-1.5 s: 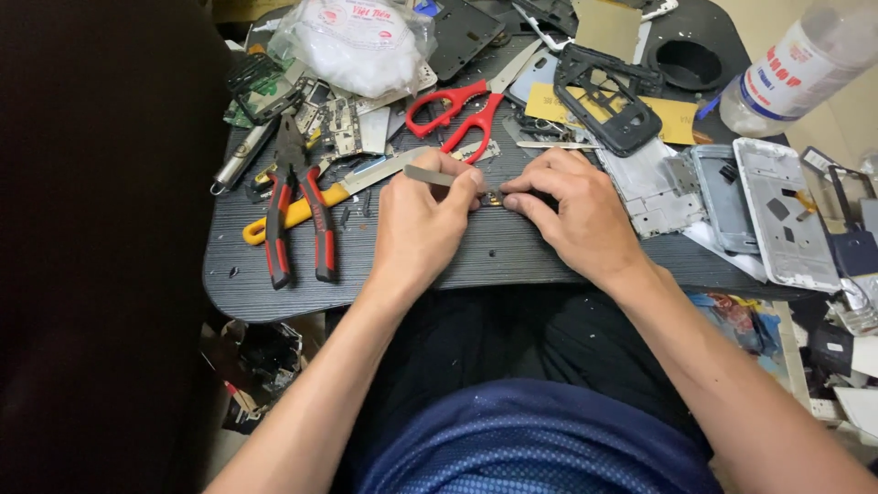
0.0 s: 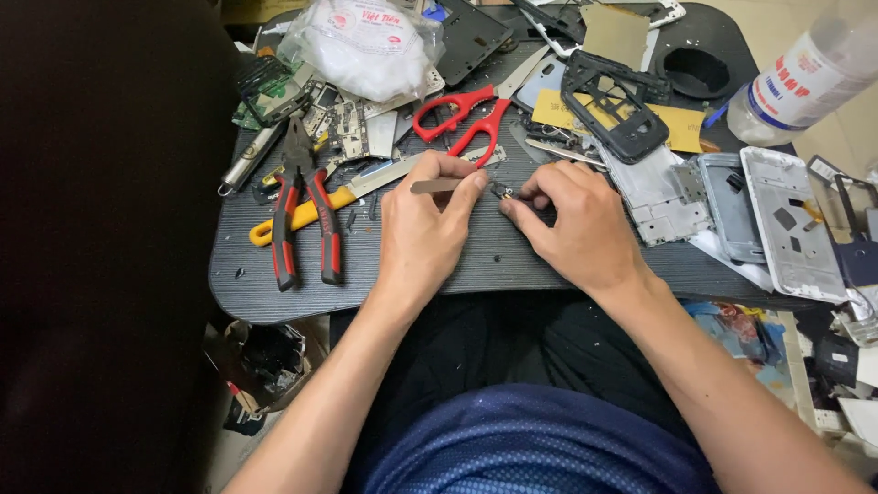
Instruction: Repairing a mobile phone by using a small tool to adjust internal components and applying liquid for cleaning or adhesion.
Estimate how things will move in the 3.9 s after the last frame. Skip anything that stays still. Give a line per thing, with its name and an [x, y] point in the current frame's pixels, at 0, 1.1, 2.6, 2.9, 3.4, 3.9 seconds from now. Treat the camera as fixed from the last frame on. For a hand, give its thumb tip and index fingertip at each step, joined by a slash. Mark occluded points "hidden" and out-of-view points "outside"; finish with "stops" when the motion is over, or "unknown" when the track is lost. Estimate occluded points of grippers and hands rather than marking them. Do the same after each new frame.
metal tweezers: [442, 185] [463, 206] [478, 196] stops
left hand: [479, 176]/[473, 173] [484, 217]/[474, 194] [490, 196]/[482, 199] stops
right hand: [510, 200]/[521, 195] [531, 184]/[523, 179] [515, 208]/[521, 194] stops

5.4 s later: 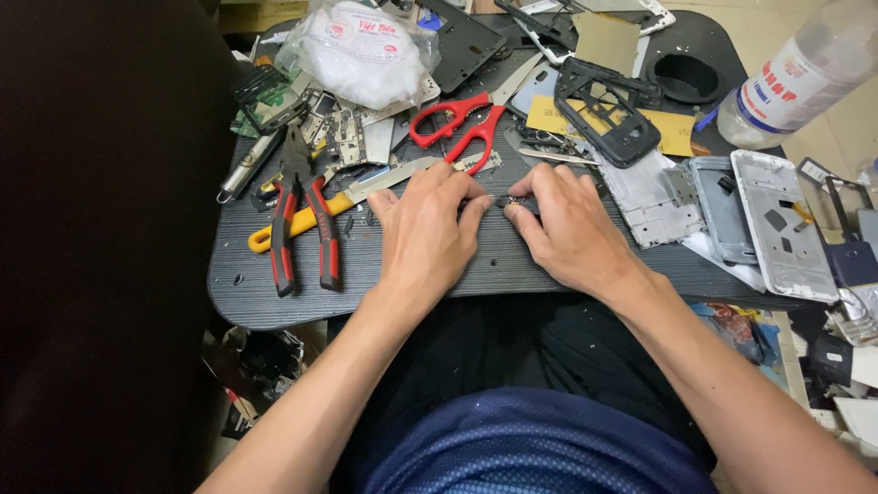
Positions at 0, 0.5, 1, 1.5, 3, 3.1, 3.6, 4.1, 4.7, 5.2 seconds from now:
small black phone component: [520, 203] [521, 202] [521, 203] [520, 202] [527, 212] [529, 212] [529, 211] [530, 211] [531, 209] [538, 176]
right hand: [512, 209]/[518, 196] [512, 210]/[518, 196] [512, 210]/[518, 196] [513, 209]/[517, 197] [513, 214]/[522, 200] [514, 217]/[524, 200] [518, 212]/[520, 201] [514, 212]/[521, 199] [515, 209]/[526, 196] [547, 182]/[530, 170]

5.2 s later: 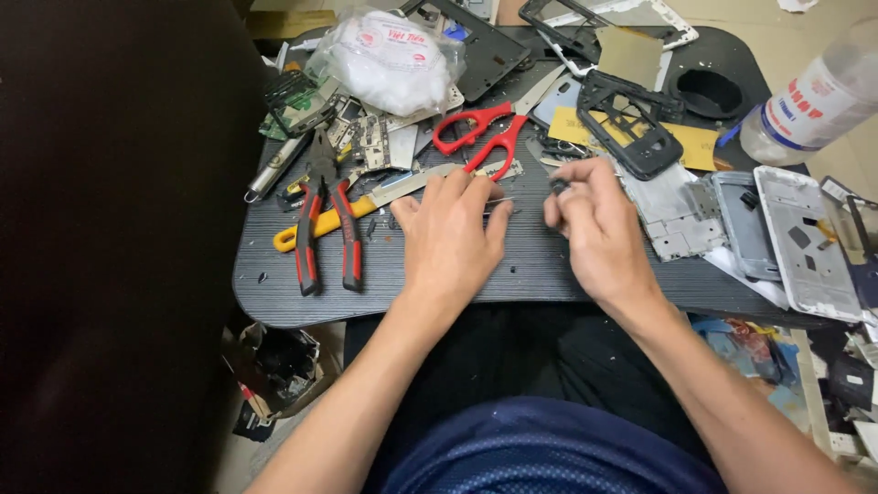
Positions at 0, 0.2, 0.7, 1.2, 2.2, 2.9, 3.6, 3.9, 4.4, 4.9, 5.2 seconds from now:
metal tweezers: [492, 202] [494, 200] [494, 198] [494, 200] [492, 204] [493, 202] [492, 203] [482, 183] [495, 201] [506, 218] [502, 216]
small black phone component: [560, 187] [559, 189] [575, 199] [559, 187] hidden [561, 185] [575, 213] [567, 216] [555, 221] stops
left hand: [506, 208]/[497, 202] [505, 209]/[498, 201] [506, 207]/[497, 201] [504, 208]/[497, 203] [505, 208]/[498, 203] [506, 210]/[497, 203] [507, 207]/[498, 199] [498, 180]/[483, 188] [514, 204]/[504, 201] [523, 218]/[511, 220] [518, 216]/[508, 219]
right hand: [570, 193]/[551, 181] [562, 197]/[545, 191] [553, 186]/[547, 202] [567, 191]/[541, 175] [556, 184]/[536, 201] [566, 192]/[543, 177] [542, 195]/[538, 202] [530, 196]/[523, 193] [548, 237]/[547, 202] [548, 225]/[541, 211] [550, 221]/[540, 212]

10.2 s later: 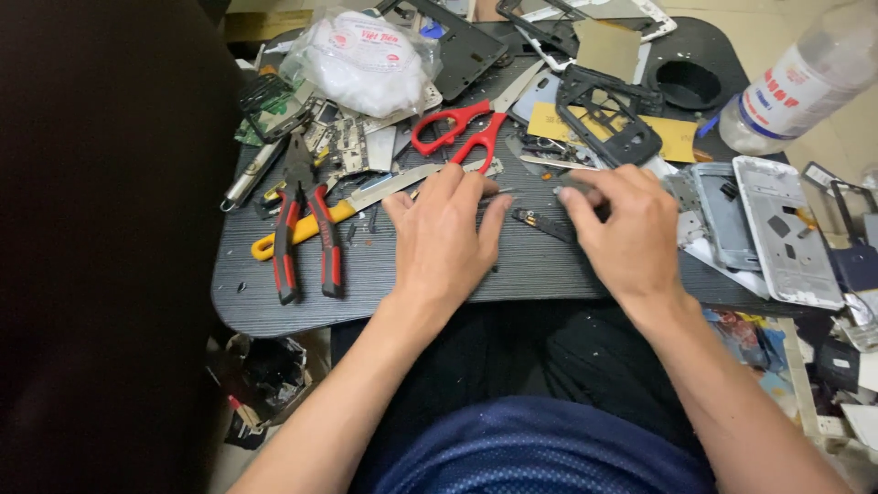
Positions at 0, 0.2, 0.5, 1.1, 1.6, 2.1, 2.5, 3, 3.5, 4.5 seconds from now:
metal tweezers: [491, 193] [504, 183] [512, 188] [511, 189] [505, 188] [503, 194] [494, 193] [488, 187] stops
clear plastic bottle with label: [796, 86] [796, 86] [796, 86] [796, 86] [796, 86] [796, 86] [796, 86] [796, 86] [708, 118] [665, 150]
tiny translucent film scrap: [558, 191] [557, 191] [556, 186] [553, 189] [550, 190] [550, 194] [538, 185] stops
left hand: [505, 203]/[492, 193] [520, 190]/[506, 179] [528, 194]/[517, 183] [529, 194]/[513, 190] [525, 190]/[514, 183] [527, 196]/[515, 193] [520, 193]/[506, 192] [510, 186]/[499, 199] stops
right hand: [567, 192]/[571, 178] [566, 188]/[563, 184] [561, 187]/[571, 191] [560, 192]/[562, 186] [557, 193]/[554, 189] [556, 194]/[555, 193] [579, 184]/[573, 174] [780, 78]/outside [650, 157]/[733, 68] [640, 178]/[653, 116]

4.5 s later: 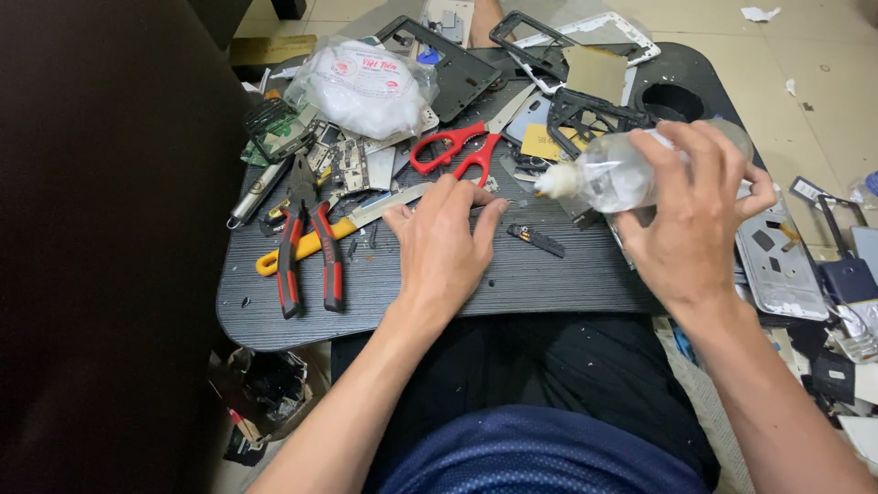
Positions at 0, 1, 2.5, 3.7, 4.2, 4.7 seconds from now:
metal tweezers: [480, 206] [480, 206] [486, 226] [481, 226] stops
clear plastic bottle with label: [648, 169] [792, 107] [773, 115] stops
left hand: [499, 203]/[487, 213] [497, 204]/[486, 215] [500, 226]/[486, 228] [499, 227]/[485, 229] [496, 229]/[485, 229] [491, 227]/[479, 227]
right hand: [626, 195]/[635, 138] [778, 94]/[862, 85] [530, 236]/[530, 225] stops

